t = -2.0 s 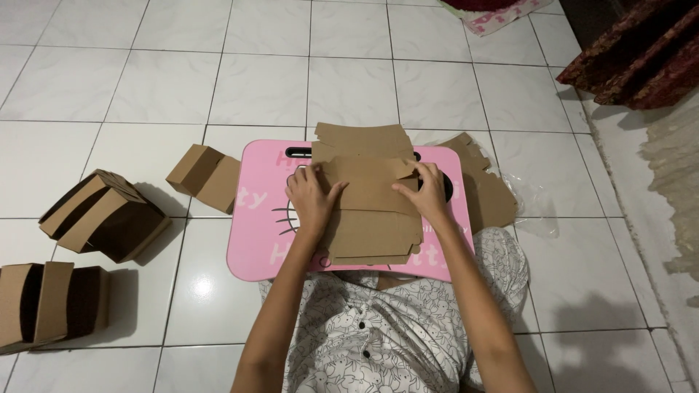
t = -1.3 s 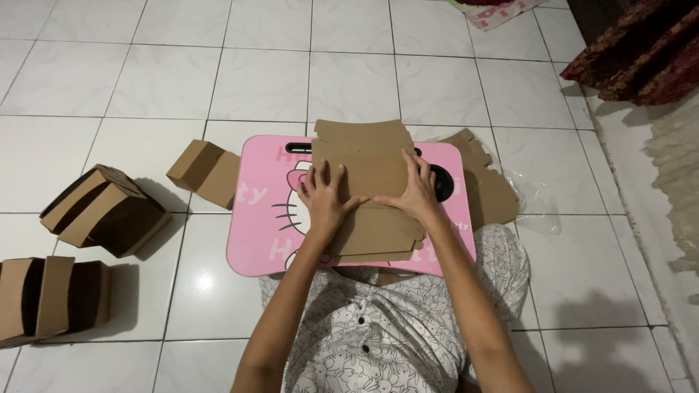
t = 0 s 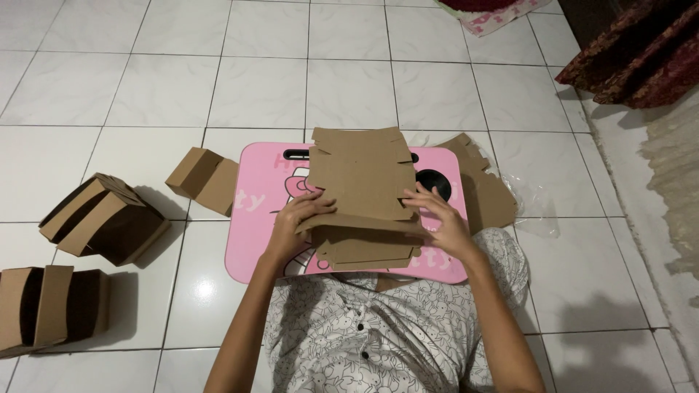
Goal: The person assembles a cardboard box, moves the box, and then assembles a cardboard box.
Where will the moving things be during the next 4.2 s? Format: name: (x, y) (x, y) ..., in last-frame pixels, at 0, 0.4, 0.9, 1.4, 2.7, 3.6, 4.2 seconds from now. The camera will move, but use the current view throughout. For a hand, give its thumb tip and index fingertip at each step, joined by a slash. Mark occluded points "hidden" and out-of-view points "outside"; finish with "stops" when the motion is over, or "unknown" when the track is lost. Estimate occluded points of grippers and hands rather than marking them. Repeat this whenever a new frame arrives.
brown die-cut cardboard box blank: (363, 207) (364, 198) (362, 179) (362, 175) (369, 175) (369, 166) (371, 163)
left hand: (326, 215)/(334, 211) (335, 226)/(333, 208) (340, 186)/(312, 172) (357, 197)/(340, 177) (348, 197)/(311, 168) (324, 175)/(323, 170) (367, 218)/(356, 189)
right hand: (404, 231)/(403, 206) (405, 216)/(406, 209) (394, 184)/(417, 159) (382, 194)/(397, 169) (410, 194)/(428, 170) (412, 161)/(423, 161) (382, 193)/(371, 194)

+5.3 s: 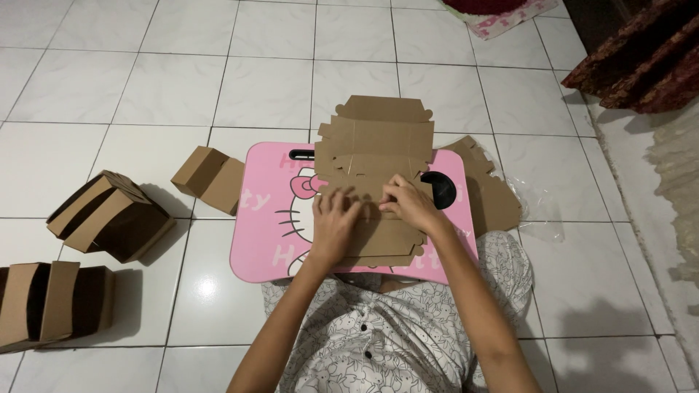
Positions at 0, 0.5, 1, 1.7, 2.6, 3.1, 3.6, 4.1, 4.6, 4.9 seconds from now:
brown die-cut cardboard box blank: (379, 162) (379, 161) (376, 163) (375, 169) (370, 174) (366, 172) (363, 171) (364, 173) (368, 178) (368, 178)
left hand: (359, 211)/(361, 205) (369, 224)/(371, 212) (363, 223)/(367, 213) (344, 226)/(340, 208) (353, 216)/(351, 217) (349, 208)/(342, 210) (341, 209)/(333, 208) (339, 204)/(336, 205) (339, 202)/(295, 182) (353, 205)/(305, 177)
right hand: (382, 211)/(387, 206) (374, 218)/(382, 191) (413, 216)/(426, 189) (361, 208)/(357, 203) (355, 207)/(355, 207) (407, 192)/(423, 185) (400, 194)/(414, 184) (401, 199)/(406, 200) (418, 184)/(417, 183) (430, 176)/(427, 174)

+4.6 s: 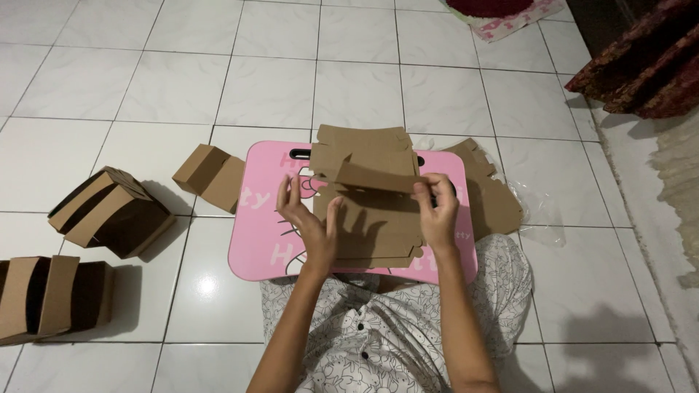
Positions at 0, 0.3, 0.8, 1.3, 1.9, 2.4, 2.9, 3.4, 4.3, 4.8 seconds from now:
brown die-cut cardboard box blank: (369, 175) (369, 174) (372, 190) (372, 194) (366, 178) (363, 178) (371, 185) (376, 180) (395, 153) (397, 154)
left hand: (340, 197)/(297, 177) (353, 201)/(306, 172) (315, 191)/(326, 189) (335, 192)/(328, 174) (327, 187)/(321, 192) (334, 185)/(328, 189) (334, 180)/(335, 182) (346, 195)/(340, 193) (338, 185)/(313, 167) (354, 194)/(325, 164)
right hand: (419, 181)/(417, 180) (430, 173)/(427, 171) (425, 173)/(424, 171) (414, 173)/(413, 172) (418, 174)/(435, 161) (388, 185)/(398, 179) (405, 176)/(403, 181) (413, 175)/(413, 175) (421, 176)/(422, 184) (421, 178)/(423, 190)

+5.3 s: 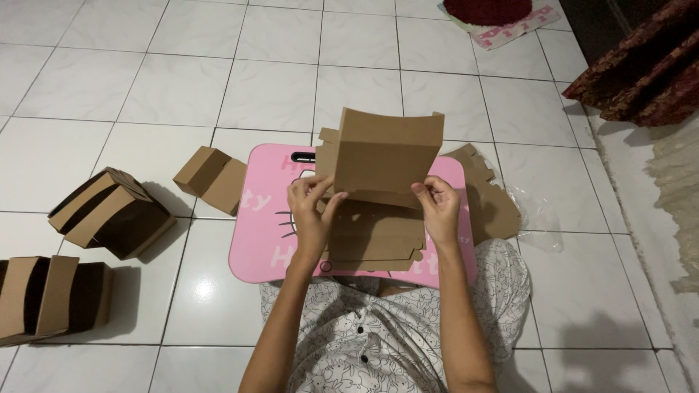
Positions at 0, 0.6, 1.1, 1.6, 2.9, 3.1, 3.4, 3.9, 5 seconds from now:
brown die-cut cardboard box blank: (384, 159) (365, 146) (373, 153) (371, 152) (374, 163) (366, 173) (365, 171) (377, 180) (384, 175)
left hand: (347, 195)/(336, 179) (344, 191)/(334, 190) (351, 197)/(341, 194) (342, 194)/(333, 190) (348, 206)/(349, 196) (336, 198)/(340, 186) (339, 197)/(349, 195) stops
right hand: (415, 182)/(417, 191) (412, 182)/(421, 173) (405, 188)/(417, 190) (402, 189)/(414, 191) (418, 182)/(422, 167) (426, 184)/(440, 166) (417, 183)/(418, 175) (407, 194)/(412, 194) (408, 198)/(418, 196)

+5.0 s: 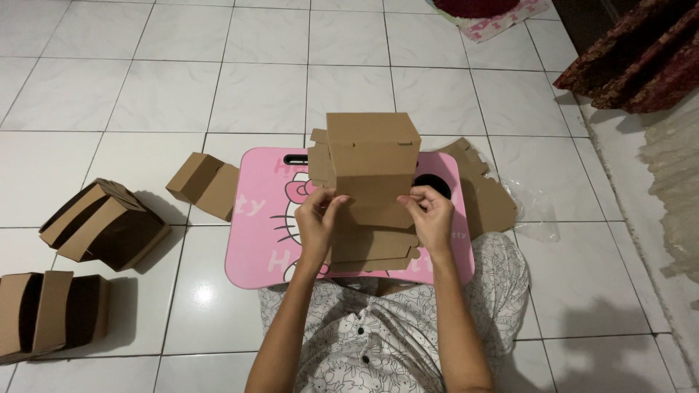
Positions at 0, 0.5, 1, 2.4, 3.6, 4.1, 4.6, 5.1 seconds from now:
brown die-cut cardboard box blank: (372, 175) (380, 178) (384, 163) (357, 175) (358, 168) (361, 164) (347, 169) (348, 172)
left hand: (348, 197)/(342, 195) (353, 201)/(344, 200) (327, 197)/(307, 183) (332, 208)/(334, 202) (338, 215)/(339, 203) (354, 219)/(346, 204) (377, 234)/(378, 230) (379, 196)/(377, 181)
right hand: (398, 197)/(408, 194) (408, 190)/(412, 193) (410, 188)/(414, 189) (397, 194)/(407, 175) (407, 195)/(403, 198) (410, 196)/(406, 197) (412, 195)/(405, 190) (409, 199)/(404, 187)

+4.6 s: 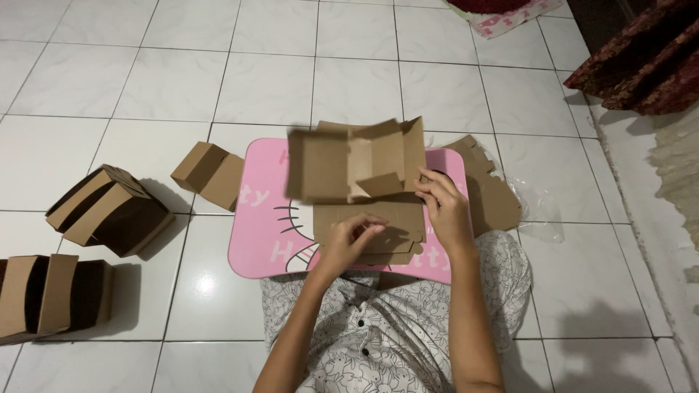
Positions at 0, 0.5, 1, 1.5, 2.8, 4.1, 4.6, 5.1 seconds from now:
brown die-cut cardboard box blank: (355, 163) (356, 166) (356, 173) (348, 183) (344, 199) (345, 200) (351, 197) (353, 196)
left hand: (384, 229)/(385, 224) (387, 190)/(385, 176) (394, 182)/(387, 177) (388, 176)/(384, 177) (383, 178)/(382, 182) (390, 183)/(391, 174) (393, 185)/(392, 168) (370, 175)/(363, 157)
right hand: (420, 191)/(413, 186) (418, 194)/(413, 182) (408, 193)/(425, 175) (415, 179)/(425, 161) (406, 192)/(394, 184) (405, 190)/(399, 183) (398, 180)/(397, 165) (371, 213)/(370, 189)

